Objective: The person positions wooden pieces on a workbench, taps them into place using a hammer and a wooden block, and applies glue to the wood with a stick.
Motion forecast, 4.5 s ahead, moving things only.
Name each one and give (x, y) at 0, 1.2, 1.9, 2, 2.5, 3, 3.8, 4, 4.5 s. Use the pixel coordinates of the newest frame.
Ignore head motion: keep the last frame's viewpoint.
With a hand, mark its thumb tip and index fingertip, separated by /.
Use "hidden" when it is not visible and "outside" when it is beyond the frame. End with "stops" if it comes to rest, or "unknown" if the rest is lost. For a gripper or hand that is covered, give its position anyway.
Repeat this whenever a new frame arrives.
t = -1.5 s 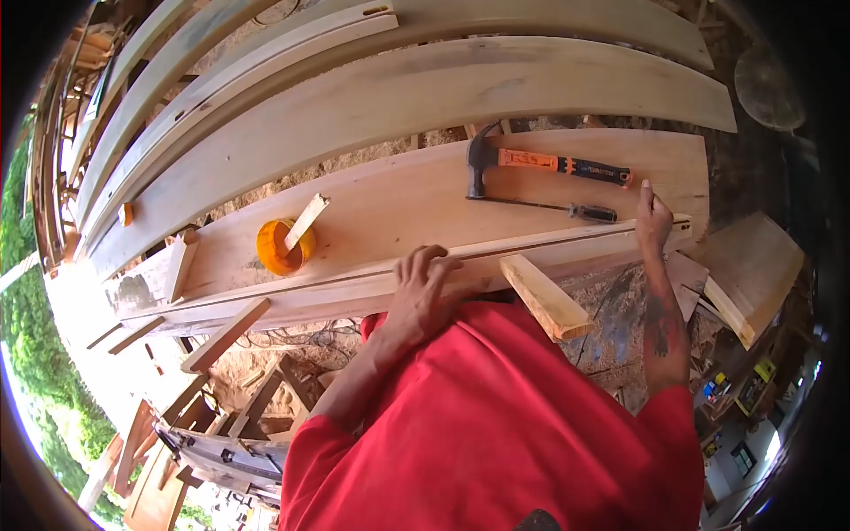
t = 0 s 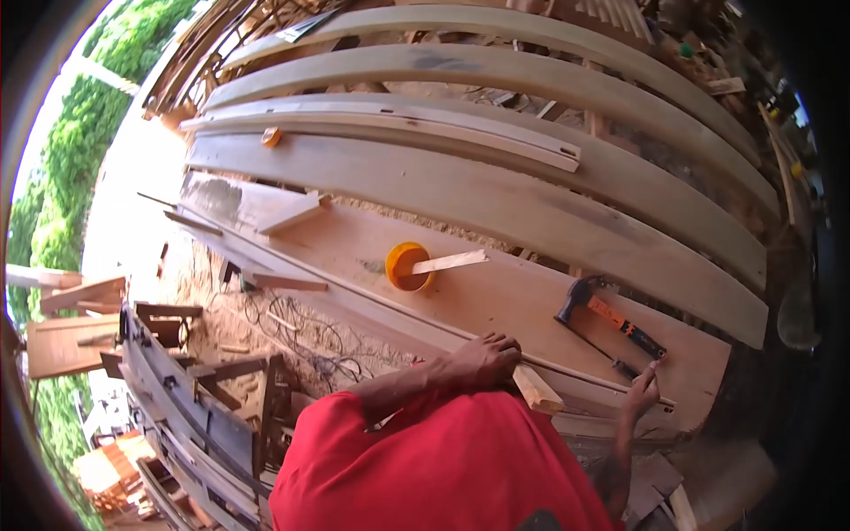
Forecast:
yellow glue cup: (409, 267) (459, 269) (483, 271) (482, 271) (491, 272) (499, 277) stops
flat wooden glue stick: (450, 262) (484, 254) (520, 270) (522, 275) (528, 284) (541, 293) stops
left hand: (508, 382)/(519, 360) (464, 294)/(436, 244) (483, 305)/(455, 242) (475, 310)/(452, 243) (484, 302)/(470, 234) (493, 305)/(480, 243) (385, 368)/(363, 332) (390, 351)/(365, 318) (385, 342)/(364, 316)
right hand: (652, 364)/(637, 378) (506, 270)/(498, 255) (546, 288)/(549, 283) (547, 290)/(553, 286) (553, 305)/(559, 290) (565, 314)/(563, 309) (552, 316)/(550, 314) (555, 313)/(553, 310) (560, 312)/(558, 307)

